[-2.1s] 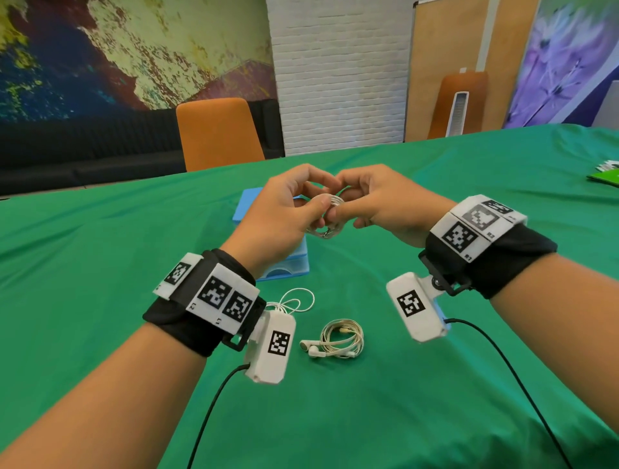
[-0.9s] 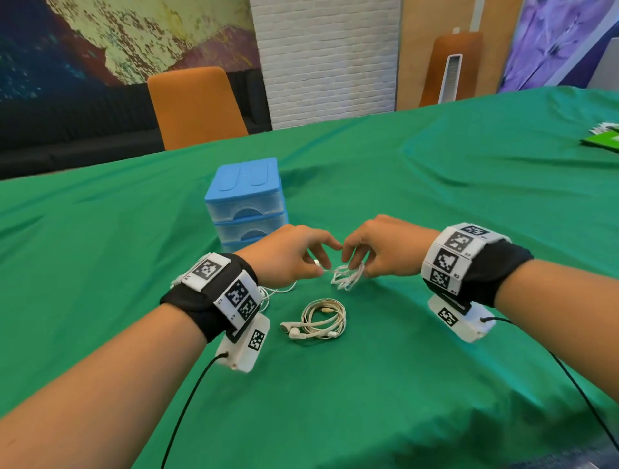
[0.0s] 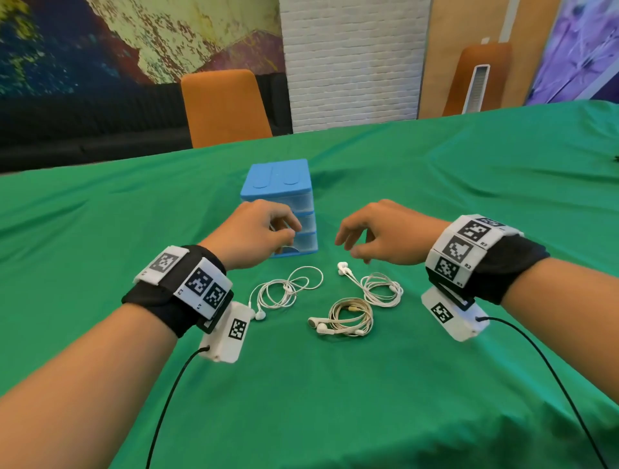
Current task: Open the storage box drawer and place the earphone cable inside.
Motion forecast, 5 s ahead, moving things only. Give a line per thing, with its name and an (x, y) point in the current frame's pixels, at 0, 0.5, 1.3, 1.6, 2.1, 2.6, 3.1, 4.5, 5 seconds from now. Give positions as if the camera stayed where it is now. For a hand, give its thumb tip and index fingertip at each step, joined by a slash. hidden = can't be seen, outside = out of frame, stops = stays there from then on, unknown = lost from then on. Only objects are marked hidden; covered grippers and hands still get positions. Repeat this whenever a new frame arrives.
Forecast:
white earphones: (377, 288) (377, 288) (377, 288) (377, 288) (377, 288) (377, 288) (377, 288) (377, 290) (351, 209)
clear plastic drawer: (292, 201) (292, 201) (279, 205) (280, 209) (275, 226) (276, 236) stops
left hand: (290, 234)/(298, 235) (259, 213)/(259, 209) (269, 199)/(255, 211) (266, 198)/(253, 212) (252, 220)/(241, 223) (261, 211)/(251, 183) (276, 259)/(258, 190) (276, 250)/(259, 191) (275, 251)/(258, 193)
right hand: (353, 251)/(338, 247) (313, 214)/(294, 182) (321, 196)/(291, 184) (321, 193)/(289, 183) (326, 191)/(292, 184) (329, 190)/(293, 185) (327, 184)/(293, 181) (388, 278)/(380, 278) (372, 208)/(367, 207)

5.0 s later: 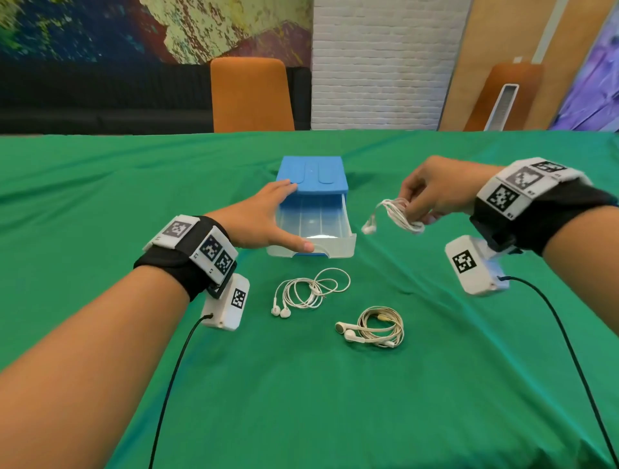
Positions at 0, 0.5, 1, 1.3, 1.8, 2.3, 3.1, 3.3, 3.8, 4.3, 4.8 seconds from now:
white earphones: (399, 216) (312, 208) (306, 217) (306, 217) (306, 217) hidden hidden hidden hidden hidden hidden
clear plastic drawer: (313, 232) (314, 232) (311, 231) (308, 223) (309, 205) stops
clear plastic drawer: (324, 218) (324, 218) (324, 218) (324, 218) (324, 218) (324, 218) (324, 218) (324, 218) (322, 227) (310, 248) (310, 250)
left hand: (311, 248)/(295, 186) (309, 247)/(291, 184) (302, 253)/(291, 182) (302, 236)/(289, 183) (292, 210)/(293, 178) (295, 203)/(296, 179) (279, 194)/(279, 197) (295, 213)/(297, 222) (305, 216)/(301, 225) (294, 247)/(304, 259) (270, 187)/(269, 173)
right hand: (413, 217)/(408, 215) (329, 203)/(324, 199) (320, 192)/(318, 173) (322, 240)/(322, 178) (328, 211)/(320, 173) (324, 205)/(321, 183) (337, 192)/(319, 178) (339, 191)/(319, 177) (341, 189)/(319, 177) stops

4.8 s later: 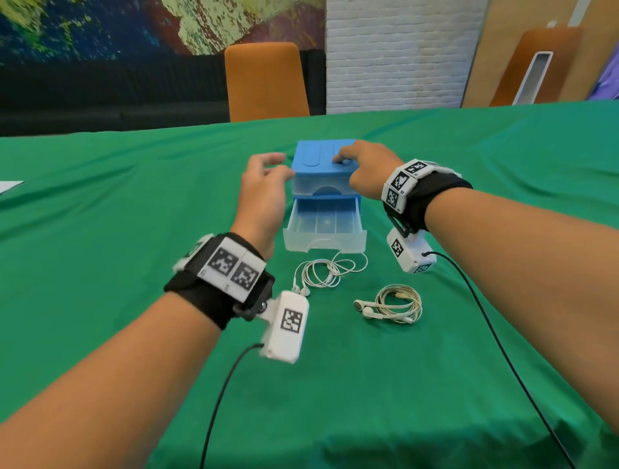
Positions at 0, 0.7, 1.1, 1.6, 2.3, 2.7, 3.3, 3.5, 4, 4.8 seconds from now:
cream earphones: (395, 305) (395, 305) (395, 304) (400, 304) (385, 229) (340, 206) (330, 222) (328, 222) (330, 219) hidden
clear plastic drawer: (325, 228) (325, 228) (325, 228) (325, 228) (325, 228) (325, 228) (325, 228) (325, 228) (326, 231) (329, 207)
left hand: (288, 169)/(285, 155) (313, 191)/(322, 162) (312, 192)/(322, 164) (313, 191)/(323, 163) (307, 189)/(322, 165) (291, 184)/(316, 169) (293, 183)/(317, 168) (295, 184)/(317, 168) (298, 184)/(318, 168) (318, 213)/(319, 169)
right hand: (361, 172)/(335, 161) (371, 196)/(367, 200) (401, 298)/(404, 289) (407, 293)/(402, 286) (390, 220)/(391, 215) (352, 196)/(356, 192) (335, 215)/(339, 208) (340, 212)/(343, 198) (336, 244)/(333, 160) (344, 205)/(339, 157)

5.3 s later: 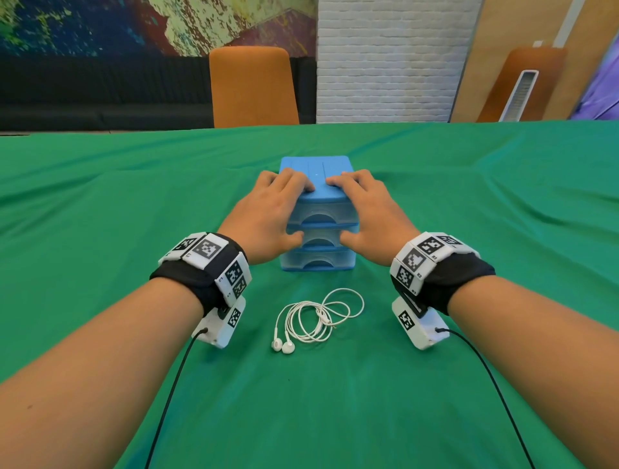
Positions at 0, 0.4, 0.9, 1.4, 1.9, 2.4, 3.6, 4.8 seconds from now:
white earphones: (314, 320) (314, 320) (314, 320) (314, 318) (315, 307) (330, 278) (335, 267) (398, 221)
clear plastic drawer: (318, 259) (318, 259) (318, 259) (318, 259) (318, 259) hidden hidden (329, 271)
left hand: (303, 237)/(307, 195) (302, 234)/(307, 194) (293, 236)/(294, 203) (309, 319)/(291, 307) (306, 292)/(300, 294) (324, 262)/(316, 249) (336, 240)/(335, 225) (310, 260)/(298, 263)
right hand: (341, 235)/(331, 183) (339, 235)/(330, 184) (358, 220)/(352, 182) (338, 302)/(357, 297) (347, 302)/(350, 289) (337, 273)/(338, 250) (346, 246)/(341, 247) (414, 198)/(414, 206)

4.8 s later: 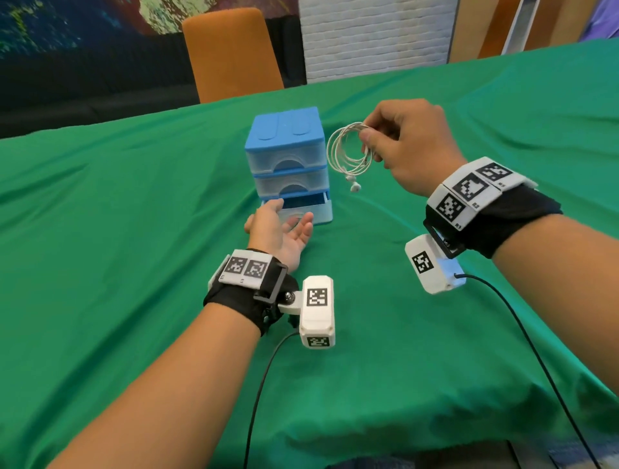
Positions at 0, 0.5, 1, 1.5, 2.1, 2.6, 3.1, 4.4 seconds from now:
white earphones: (349, 152) (303, 165) (291, 193) (288, 226) (290, 225) (289, 202) (289, 202) hidden
clear plastic drawer: (300, 209) (287, 235) (287, 235) (287, 235) (287, 235) (289, 212) (294, 209) (292, 205)
left hand: (286, 204)/(279, 211) (258, 228)/(264, 241) (275, 172)/(265, 134) (283, 212)/(270, 142) (282, 214)/(271, 143) (274, 203)/(272, 144) (273, 202)/(271, 144) (264, 182)/(271, 144)
right hand: (363, 129)/(364, 137) (315, 140)/(319, 148) (297, 178)/(302, 182) (304, 226)/(299, 227) (302, 240)/(301, 224) (309, 203)/(307, 205) (310, 208)/(301, 132) (305, 178)/(298, 137)

